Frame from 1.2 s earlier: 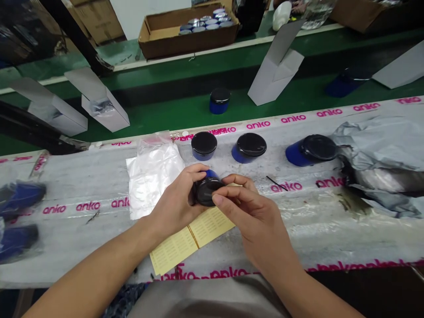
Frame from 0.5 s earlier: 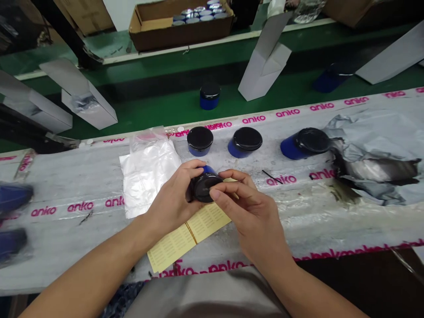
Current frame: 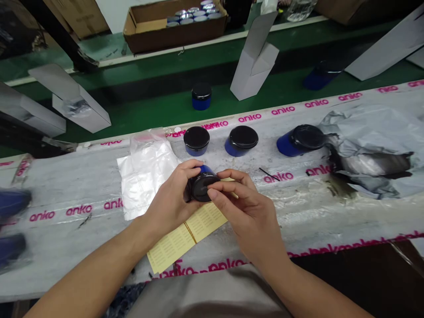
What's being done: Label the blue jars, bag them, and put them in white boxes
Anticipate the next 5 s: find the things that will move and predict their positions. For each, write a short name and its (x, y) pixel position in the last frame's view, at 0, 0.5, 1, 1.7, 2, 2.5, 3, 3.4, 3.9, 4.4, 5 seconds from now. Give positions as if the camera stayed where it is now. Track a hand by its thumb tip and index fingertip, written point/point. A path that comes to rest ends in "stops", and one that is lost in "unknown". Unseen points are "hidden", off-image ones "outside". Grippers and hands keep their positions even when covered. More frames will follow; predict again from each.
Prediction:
blue jar with black lid: (203, 184) (204, 185) (203, 185) (204, 185) (205, 184) (204, 185) (201, 174) (204, 175) stops
yellow label sheet: (189, 231) (189, 231) (189, 231) (189, 231) (189, 231) (189, 231) (189, 231) (194, 226) (201, 226) stops
left hand: (208, 198)/(204, 173) (208, 198)/(204, 174) (208, 197)/(203, 174) (208, 198)/(203, 174) (205, 197)/(203, 174) (205, 196)/(201, 172) (158, 158)/(162, 153) (195, 195)/(192, 199) (207, 208)/(207, 197) (208, 214)/(211, 192) (209, 215)/(217, 209)
right hand: (210, 190)/(207, 191) (213, 190)/(210, 195) (211, 190)/(208, 195) (211, 190)/(208, 192) (208, 189)/(207, 190) (209, 180)/(216, 171) (204, 185)/(194, 158) (238, 197)/(236, 186) (243, 211)/(237, 214) (223, 210)/(216, 205) (221, 216)/(215, 218)

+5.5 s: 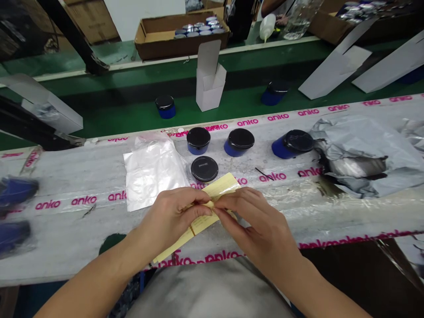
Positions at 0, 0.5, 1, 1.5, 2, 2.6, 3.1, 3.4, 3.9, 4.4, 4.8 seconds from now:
blue jar with black lid: (166, 106) (166, 106) (166, 106) (166, 106) (148, 105) (210, 146) (208, 173) (200, 172) (201, 172) stops
left hand: (209, 204)/(212, 205) (209, 199)/(214, 203) (201, 155)/(189, 141) (198, 155)/(199, 118) (159, 114)/(143, 92) (208, 171)/(209, 120) (211, 189)/(216, 154) (199, 190)/(217, 150) stops
right hand: (220, 206)/(214, 212) (226, 206)/(223, 211) (234, 167)/(236, 177) (222, 137)/(224, 148) (225, 132)/(229, 146) (243, 140)/(239, 154) (228, 178)/(229, 190) (215, 177)/(217, 190) (213, 176)/(212, 187) (218, 174)/(215, 186) (219, 176)/(217, 189)

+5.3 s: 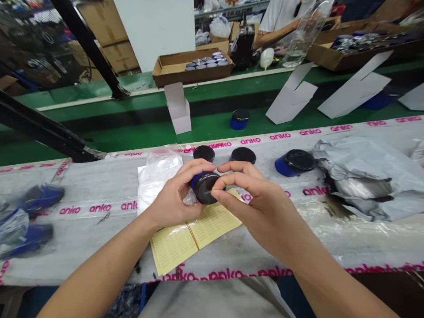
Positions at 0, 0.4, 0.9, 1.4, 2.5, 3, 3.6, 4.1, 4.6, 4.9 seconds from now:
blue jar with black lid: (205, 186) (206, 186) (206, 187) (207, 187) (206, 187) (205, 187) (205, 188) (206, 188) (209, 187) (214, 188)
left hand: (203, 205)/(218, 169) (204, 205)/(220, 169) (203, 205)/(219, 169) (204, 205)/(219, 171) (204, 206)/(219, 170) (204, 207)/(219, 171) (204, 206)/(220, 171) (203, 206)/(220, 171) (207, 207)/(219, 170) (214, 210)/(209, 163)
right hand: (217, 189)/(215, 201) (220, 190)/(215, 199) (221, 189)/(215, 199) (221, 189)/(217, 203) (222, 189)/(219, 202) (220, 187)/(216, 199) (221, 186)/(217, 197) (223, 188)/(215, 197) (220, 173)/(223, 168) (207, 209)/(203, 166)

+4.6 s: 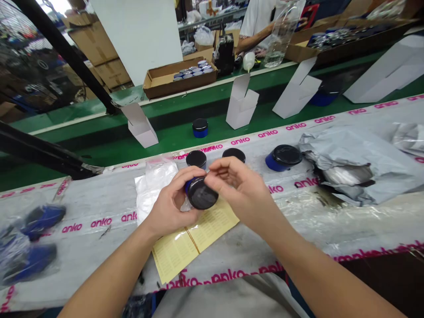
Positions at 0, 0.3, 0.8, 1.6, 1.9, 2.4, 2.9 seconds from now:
blue jar with black lid: (201, 192) (205, 192) (204, 147) (194, 151) (194, 151) (163, 137) (178, 159)
blue jar with black lid: (200, 128) (200, 128) (200, 128) (188, 130) (201, 110) (245, 148) (227, 176)
left hand: (201, 211)/(207, 174) (207, 213)/(198, 169) (203, 202)/(196, 175) (200, 200)/(195, 175) (191, 179)/(181, 166) (176, 144)/(159, 119) (183, 166)/(176, 142)
right hand: (209, 178)/(211, 172) (200, 213)/(192, 172) (201, 158)/(199, 133) (191, 133)/(182, 125) (200, 121)/(196, 100) (243, 167)/(243, 134) (228, 189)/(216, 166)

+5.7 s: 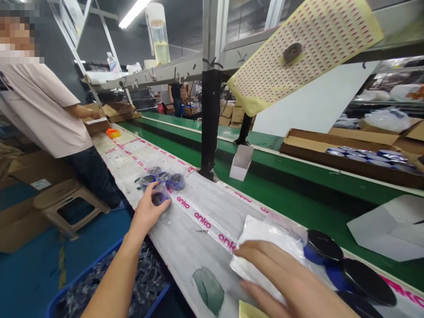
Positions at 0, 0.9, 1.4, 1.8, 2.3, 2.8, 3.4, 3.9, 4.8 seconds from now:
blue jar with black lid: (323, 248) (323, 248) (323, 248) (323, 248) (323, 248) (323, 248) (323, 248) (323, 248) (336, 214)
blue jar wrapped in clear plastic: (160, 196) (251, 154) (236, 152) (237, 154) (243, 155) stops
clear plastic bag: hidden hidden hidden hidden (282, 232) (300, 202) (305, 201) (308, 207) (307, 218)
left hand: (169, 199)/(161, 183) (234, 160)/(232, 155) (231, 157)/(236, 159) unknown
right hand: (252, 287)/(233, 258) (243, 159)/(241, 156) (236, 159)/(233, 154) (240, 165)/(233, 158) (369, 249)/(359, 236) (313, 223)/(325, 198) (356, 220)/(361, 210) (312, 193)/(308, 197) (334, 219)/(338, 198)

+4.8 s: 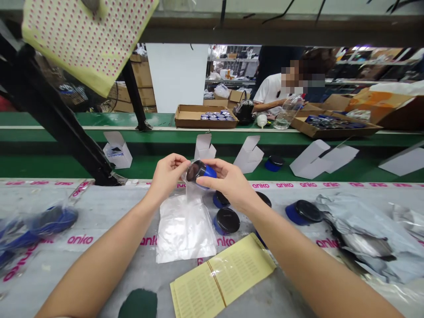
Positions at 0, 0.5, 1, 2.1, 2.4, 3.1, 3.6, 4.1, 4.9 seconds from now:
blue jar with black lid: (201, 172) (195, 175) (207, 170) (196, 175) (187, 184) (179, 191) (182, 193) (183, 152) (179, 154)
clear plastic bag: (190, 184) (185, 182) (201, 165) (196, 176) (186, 184) (179, 192) (182, 195) (183, 153) (179, 154)
left hand: (189, 161)/(186, 164) (187, 160)/(188, 160) (192, 160)/(188, 161) (190, 166)/(190, 170) (179, 175)/(179, 175) (179, 179)/(181, 175) (175, 163)/(173, 160) (180, 167)/(173, 151) (178, 165)/(173, 155)
right hand: (196, 180)/(198, 161) (193, 164)/(190, 163) (202, 160)/(211, 159) (190, 170)/(199, 176) (182, 189)/(186, 180) (183, 194)/(190, 193) (179, 202)/(174, 186) (181, 155)/(178, 143) (180, 172)/(171, 155)

